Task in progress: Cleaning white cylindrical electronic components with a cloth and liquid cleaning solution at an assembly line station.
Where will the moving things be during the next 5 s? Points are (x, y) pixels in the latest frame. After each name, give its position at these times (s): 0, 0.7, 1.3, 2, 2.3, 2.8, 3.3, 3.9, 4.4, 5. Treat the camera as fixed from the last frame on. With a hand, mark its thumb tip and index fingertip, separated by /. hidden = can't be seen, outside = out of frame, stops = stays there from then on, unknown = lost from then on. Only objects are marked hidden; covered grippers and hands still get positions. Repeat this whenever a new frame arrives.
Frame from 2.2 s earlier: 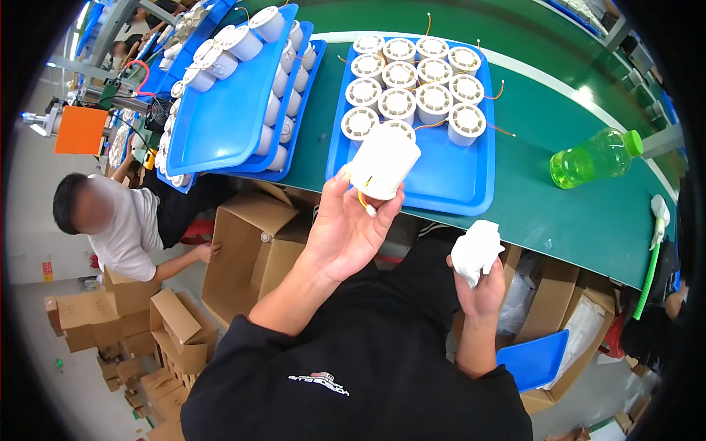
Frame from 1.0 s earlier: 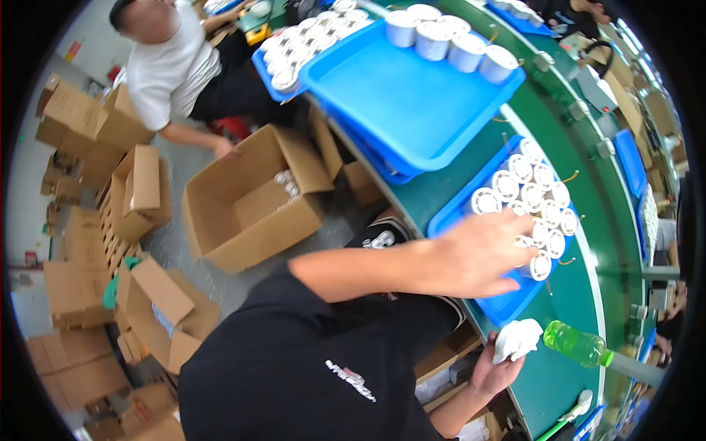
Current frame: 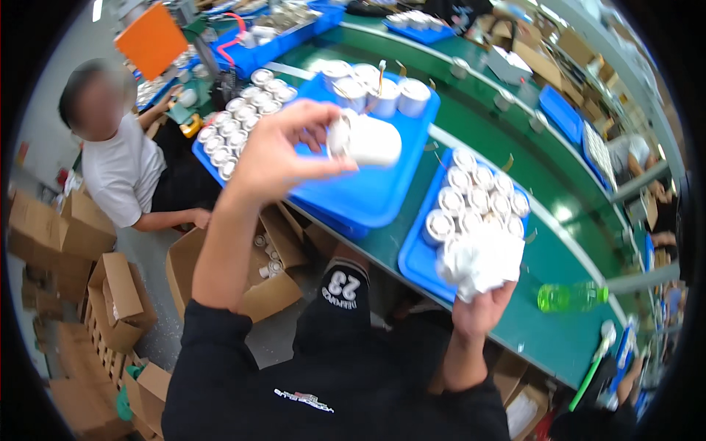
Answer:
white cleaning cloth: (483, 260) (408, 324) (442, 296) (438, 293) (461, 289) (453, 284) (438, 317) (410, 301) (461, 312) (496, 333)
white cylindrical component with wire: (365, 140) (399, 348) (424, 279) (417, 289) (417, 285) (417, 277) (430, 288) (418, 264) (426, 326) (426, 330)
left hand: (347, 166)/(343, 122) (380, 363)/(402, 332) (415, 304)/(407, 264) (410, 301)/(410, 270) (407, 310)/(410, 273) (404, 290)/(420, 279) (412, 287)/(432, 281) (403, 272)/(417, 268) (414, 330)/(422, 315) (400, 329)/(413, 333)
right hand: (473, 282)/(497, 245) (406, 321)/(384, 323) (442, 301)/(424, 281) (402, 305)/(429, 265) (439, 286)/(454, 249) (439, 290)/(484, 284) (450, 282)/(433, 266) (424, 296)/(432, 269) (469, 289)/(437, 282) (518, 322)/(512, 307)

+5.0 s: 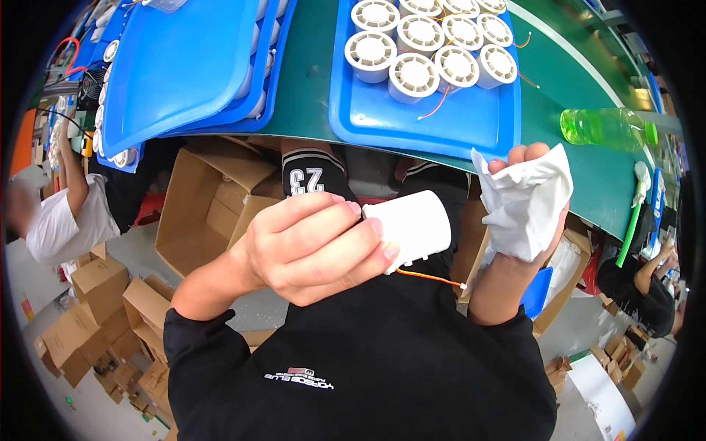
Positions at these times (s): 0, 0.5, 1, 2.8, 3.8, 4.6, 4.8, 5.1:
white cleaning cloth: (525, 203) (409, 254) (437, 237) (472, 217) (463, 239) (488, 222) (532, 214) (518, 213)
white cylindrical component with wire: (407, 228) (416, 250) (399, 207) (423, 201) (413, 214) (427, 185) (486, 146) (494, 101)
left hand: (366, 237)/(383, 243) (363, 251)/(382, 248) (378, 230)/(364, 187) (401, 246)/(386, 175) (400, 265)/(385, 178) (407, 176)/(414, 188) (467, 171)/(472, 117) (483, 119)/(477, 89)
right hand: (556, 182)/(542, 158) (400, 253)/(387, 219) (444, 177)/(395, 205) (450, 222)/(451, 195) (434, 242)/(443, 216) (459, 218)/(487, 201) (524, 217)/(534, 197) (522, 220)/(527, 203)

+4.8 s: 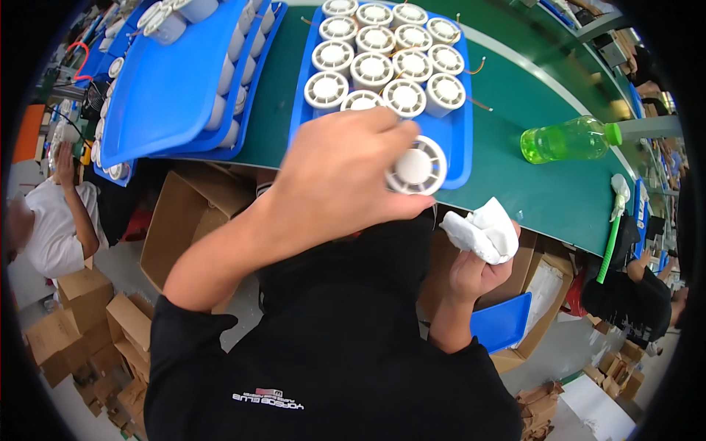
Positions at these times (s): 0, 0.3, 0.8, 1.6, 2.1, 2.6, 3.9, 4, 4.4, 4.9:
white cleaning cloth: (482, 232) (471, 233) (470, 225) (391, 206) (392, 232) (373, 250) (382, 261) (421, 233) (455, 213) (365, 221)
white cylindrical component with wire: (416, 166) (439, 127) stops
white cylindrical component with wire: (165, 25) (165, 25) (165, 25) (154, 50) (362, 263) (352, 217) (343, 207) (339, 189) (356, 198) (362, 240)
left hand: (405, 193)/(406, 141) (433, 145)/(427, 117) outside (143, 102)/(130, 35) (346, 283)/(364, 238) (345, 247)/(326, 192) (342, 246)/(321, 186) (343, 230)/(317, 169) (355, 240)/(332, 175) (361, 255)/(353, 206)
right hand: (474, 236)/(484, 216) (476, 239)/(481, 223) (473, 231)/(472, 214) (390, 222)/(414, 208) (392, 239)/(367, 225) (349, 255)/(347, 235) (403, 206)/(365, 218) (452, 212)/(414, 197) (480, 221)/(470, 188) (390, 229)/(386, 211)

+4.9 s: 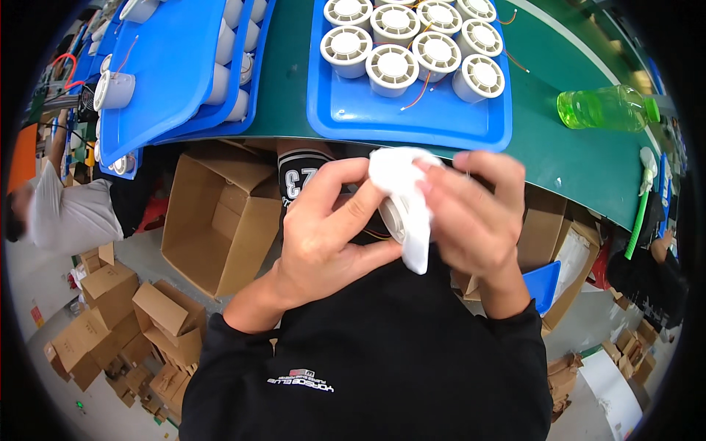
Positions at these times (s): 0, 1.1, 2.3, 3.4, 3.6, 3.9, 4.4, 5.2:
white cleaning cloth: (406, 193) (458, 158) (415, 198) (443, 226) (450, 225) (446, 190) (440, 186) (437, 166)
white cylindrical component with wire: (402, 214) (385, 181) (387, 176) (403, 193) (408, 193) (405, 208) (407, 218) (395, 217)
left hand: (401, 231)/(392, 177) (385, 223)/(356, 155) (388, 213)/(357, 154) (391, 234)/(366, 155) (387, 246)/(370, 156) (378, 243)/(376, 167) (374, 239)/(377, 183) (358, 231)/(365, 209)
right hand: (434, 201)/(431, 182) (463, 160)/(465, 145) (407, 222)/(422, 209) (437, 207)/(440, 198) (436, 219)/(445, 210) (426, 236)/(435, 226) (432, 242)/(437, 227) (455, 208)/(448, 189)

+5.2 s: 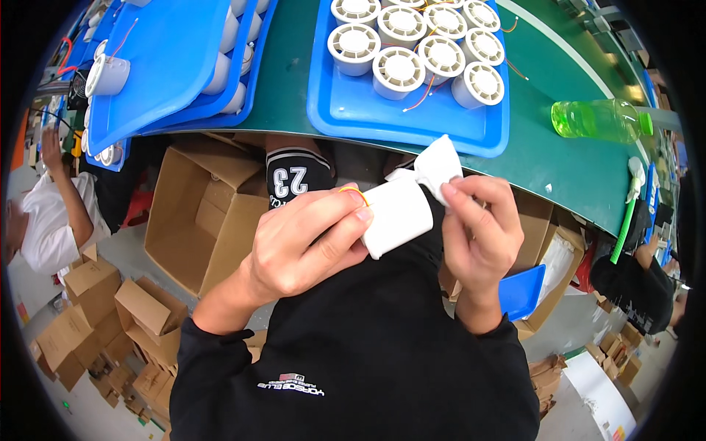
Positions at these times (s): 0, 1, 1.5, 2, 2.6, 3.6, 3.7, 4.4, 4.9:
white cleaning cloth: (437, 168) (371, 226) (520, 192) (498, 190) (488, 170) (452, 217) (430, 229) (406, 205) (431, 237)
white cylindrical component with wire: (395, 216) (362, 173) (396, 122) (350, 91) stops
white cylindrical component with wire: (108, 76) (108, 76) (108, 76) (108, 76) (104, 50) (377, 137) (372, 138) (380, 238) (367, 165)
left hand: (355, 230)/(366, 207) (291, 168)/(372, 166) (384, 150)/(386, 92) (327, 87)/(296, 38) (110, 54)/(99, 49) (354, 179)/(333, 91) (360, 185)/(343, 103) (360, 264)/(376, 210) (359, 215)/(321, 141)
right hand: (452, 209)/(448, 190) (387, 233)/(385, 225) (529, 191)/(541, 182) (510, 191)/(517, 180) (503, 170)/(511, 156) (439, 235)/(417, 172) (397, 223)/(417, 174) (408, 298)/(370, 235) (438, 260)/(396, 194)

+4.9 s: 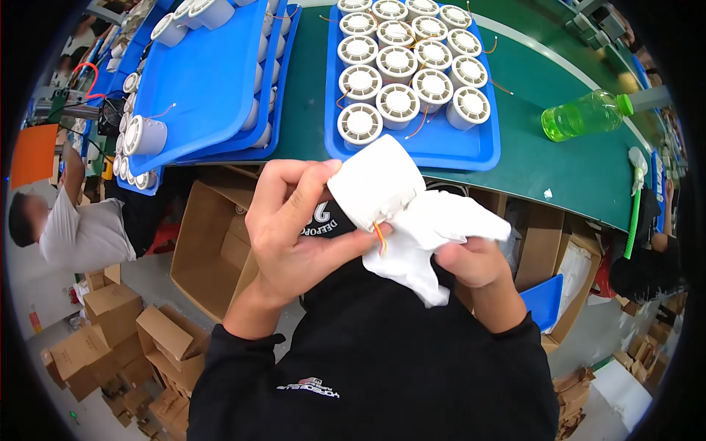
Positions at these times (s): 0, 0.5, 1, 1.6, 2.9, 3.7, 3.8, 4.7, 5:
white cleaning cloth: (432, 237) (491, 178) (403, 202) (460, 171) (432, 240) (429, 266) (429, 266) (425, 252) (424, 234)
white cylindrical component with wire: (376, 183) (359, 165) (379, 197) (390, 199) (399, 240) (404, 251) (404, 252) (401, 244) (394, 240)
left hand: (373, 225)/(338, 165) (318, 173)/(354, 157) (353, 186)/(383, 175) (392, 238)/(369, 182) (375, 256)/(376, 222) (379, 280)/(377, 217) (379, 278)/(377, 217) (384, 277)/(375, 219) (381, 269)/(368, 218)
right hand: (439, 254)/(401, 205) (546, 215)/(504, 155) (389, 239)/(391, 216) (467, 187)/(456, 150) (432, 268)/(423, 252) (407, 280)/(414, 262) (406, 281)/(414, 262) (394, 273)/(415, 254) (395, 245)/(415, 239)

